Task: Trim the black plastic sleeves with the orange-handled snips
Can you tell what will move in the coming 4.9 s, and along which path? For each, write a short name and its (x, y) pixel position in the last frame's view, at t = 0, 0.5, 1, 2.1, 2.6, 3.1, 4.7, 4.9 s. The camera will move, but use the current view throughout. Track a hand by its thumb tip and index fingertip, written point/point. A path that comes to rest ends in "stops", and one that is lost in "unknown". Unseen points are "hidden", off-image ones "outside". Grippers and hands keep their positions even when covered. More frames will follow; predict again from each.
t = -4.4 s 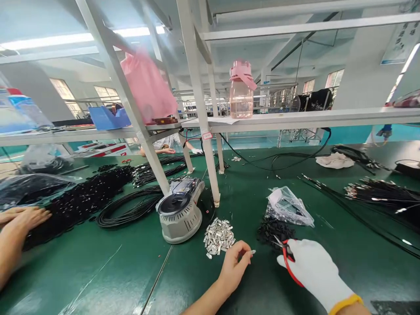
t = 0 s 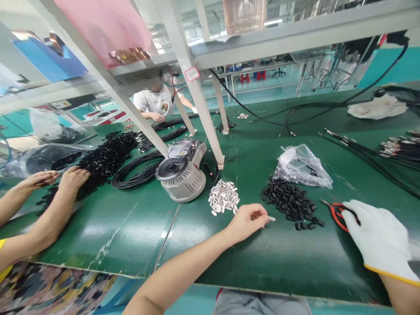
orange-handled snips: (336, 213) (335, 209) (334, 210) (337, 208) (337, 207) (337, 207) (354, 217) (316, 223)
small silver metal connector: (271, 219) (261, 211) (234, 188) (248, 193) stops
left hand: (271, 217)/(267, 220) (260, 211)/(256, 212) (236, 194)/(238, 190) (275, 213)/(280, 211) (311, 188)/(314, 191) unknown
right hand: (348, 213)/(345, 205) (343, 215)/(342, 208) (345, 217)/(346, 214) (349, 217)/(344, 212) (348, 215)/(343, 211) (349, 214)/(343, 211) (353, 218)/(352, 205) (316, 227)/(313, 205)

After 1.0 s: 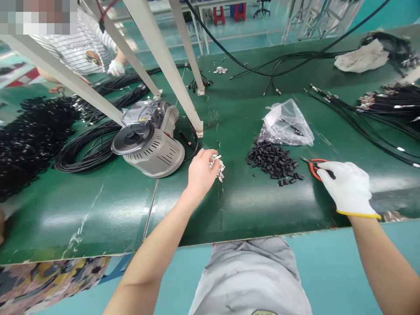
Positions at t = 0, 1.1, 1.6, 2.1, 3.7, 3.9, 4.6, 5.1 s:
orange-handled snips: (314, 166) (317, 164) (317, 163) (317, 163) (331, 170) (301, 179) (245, 183) (248, 176)
small silver metal connector: (217, 157) (233, 160) stops
connector with black plastic sleeve: hidden hidden hidden hidden (249, 186) (248, 184) (237, 174) (232, 168)
left hand: (220, 162)/(222, 158) (261, 176)/(266, 174) (296, 147)/(298, 151) unknown
right hand: (322, 171)/(323, 168) (327, 170)/(322, 167) (326, 169)/(322, 166) (328, 168)/(322, 166) (332, 170)/(331, 159) (300, 183)/(298, 163) (249, 186)/(241, 176) (247, 185)/(243, 182)

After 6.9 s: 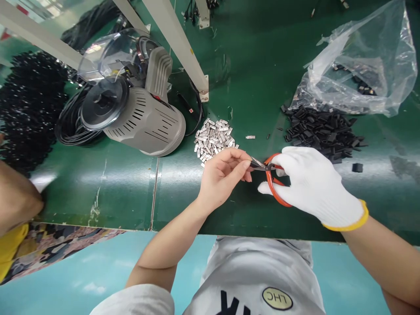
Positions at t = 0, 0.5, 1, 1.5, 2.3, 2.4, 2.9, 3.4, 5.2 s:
connector with black plastic sleeve: (254, 164) (257, 166) (259, 168) (259, 168) (264, 172) (266, 172) (265, 170) (264, 170) (227, 152)
left hand: (253, 163)/(251, 164) (255, 165)/(252, 167) (255, 165)/(252, 167) (257, 167)/(253, 167) (261, 170)/(254, 171) (262, 169)/(253, 169) (262, 168)/(253, 169) (262, 168)/(255, 169) (221, 151)/(222, 149)
right hand: (261, 187)/(275, 170) (268, 178)/(284, 179) (270, 179)/(287, 181) (262, 188)/(284, 178) (264, 182)/(287, 183) (263, 184)/(288, 182) stops

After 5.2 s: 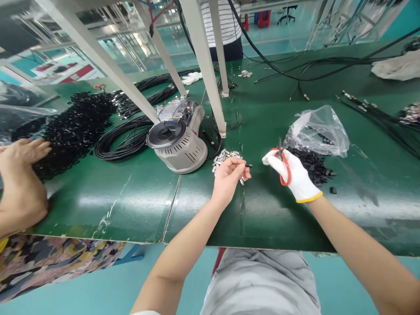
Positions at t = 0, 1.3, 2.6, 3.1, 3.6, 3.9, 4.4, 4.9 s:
connector with black plastic sleeve: (249, 165) (261, 173) stops
left hand: (247, 164)/(244, 164) (260, 171)/(255, 170) (261, 172)/(255, 172) stops

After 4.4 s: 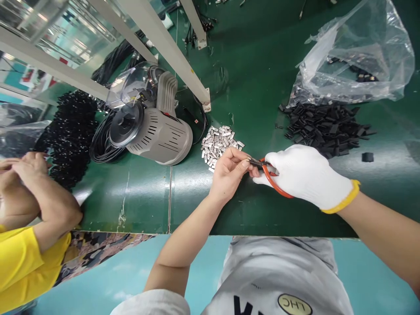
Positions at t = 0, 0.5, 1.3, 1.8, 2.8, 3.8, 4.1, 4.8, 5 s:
left hand: (252, 160)/(245, 163) (249, 159)/(244, 162) (249, 159)/(245, 161) (249, 159)/(245, 160) (243, 153)/(243, 171) (245, 157)/(243, 173) (247, 158)/(245, 173) (248, 163)/(241, 169) (248, 164)/(241, 169)
right hand: (257, 176)/(281, 172) (255, 175)/(279, 172) (255, 178)/(281, 174) (259, 179)/(285, 173) (266, 166)/(284, 169) stops

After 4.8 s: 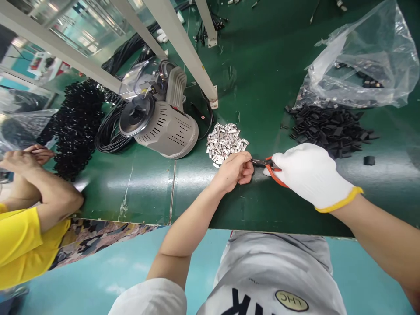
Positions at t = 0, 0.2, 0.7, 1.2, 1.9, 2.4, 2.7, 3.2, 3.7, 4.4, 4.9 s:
orange-handled snips: (270, 166) (268, 167) (269, 167) (272, 168) (262, 169) (270, 154) (264, 155) stops
connector with black plastic sleeve: (256, 162) (255, 162) (257, 161) (254, 159) (247, 149) (243, 146) (245, 144) (246, 143) (246, 144) stops
left hand: (254, 158)/(246, 164) (253, 159)/(246, 164) (253, 160)/(246, 163) (250, 153)/(244, 162) (240, 148)/(241, 161) (239, 145)/(239, 156) (241, 146)/(243, 155) (243, 147)/(244, 156) (245, 146)/(245, 158) (245, 150)/(245, 162) (248, 154)/(246, 163)
right hand: (273, 164)/(289, 170) (272, 164)/(287, 172) (265, 171)/(287, 174) (258, 181)/(286, 181) (252, 174)/(265, 195) (259, 167)/(277, 157) (264, 162)/(275, 157) (271, 159)/(279, 157) stops

